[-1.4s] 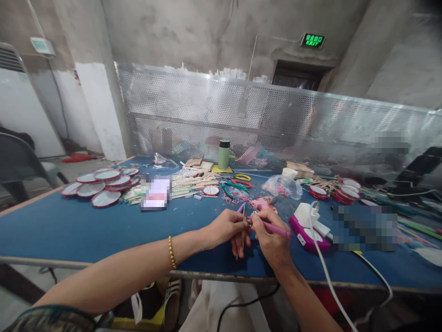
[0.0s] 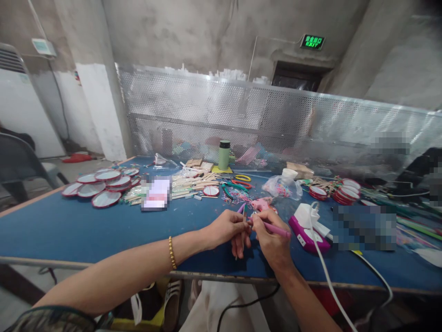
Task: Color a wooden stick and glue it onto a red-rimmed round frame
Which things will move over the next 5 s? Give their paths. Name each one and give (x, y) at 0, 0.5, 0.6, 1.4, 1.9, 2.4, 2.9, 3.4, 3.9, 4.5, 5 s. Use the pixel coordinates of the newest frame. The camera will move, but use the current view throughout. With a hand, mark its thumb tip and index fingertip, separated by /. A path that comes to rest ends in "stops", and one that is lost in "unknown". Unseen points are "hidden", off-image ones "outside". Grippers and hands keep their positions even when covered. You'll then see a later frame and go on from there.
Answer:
pink marker pen: (272, 229) (272, 228) (271, 227) (275, 223) (272, 226) (269, 234) (267, 231) (264, 231) stops
thin wooden stick: (244, 219) (243, 220) (243, 219) (240, 221) (234, 227) (238, 229) stops
left hand: (259, 226)/(251, 235) (259, 226)/(250, 234) (259, 227)/(251, 235) (247, 228)/(246, 234) (245, 231)/(243, 237) (252, 235)/(246, 245) stops
right hand: (255, 215)/(253, 224) (255, 214)/(253, 224) (254, 215)/(252, 224) (260, 208)/(259, 213) (254, 214)/(253, 210) (249, 221)/(247, 227) stops

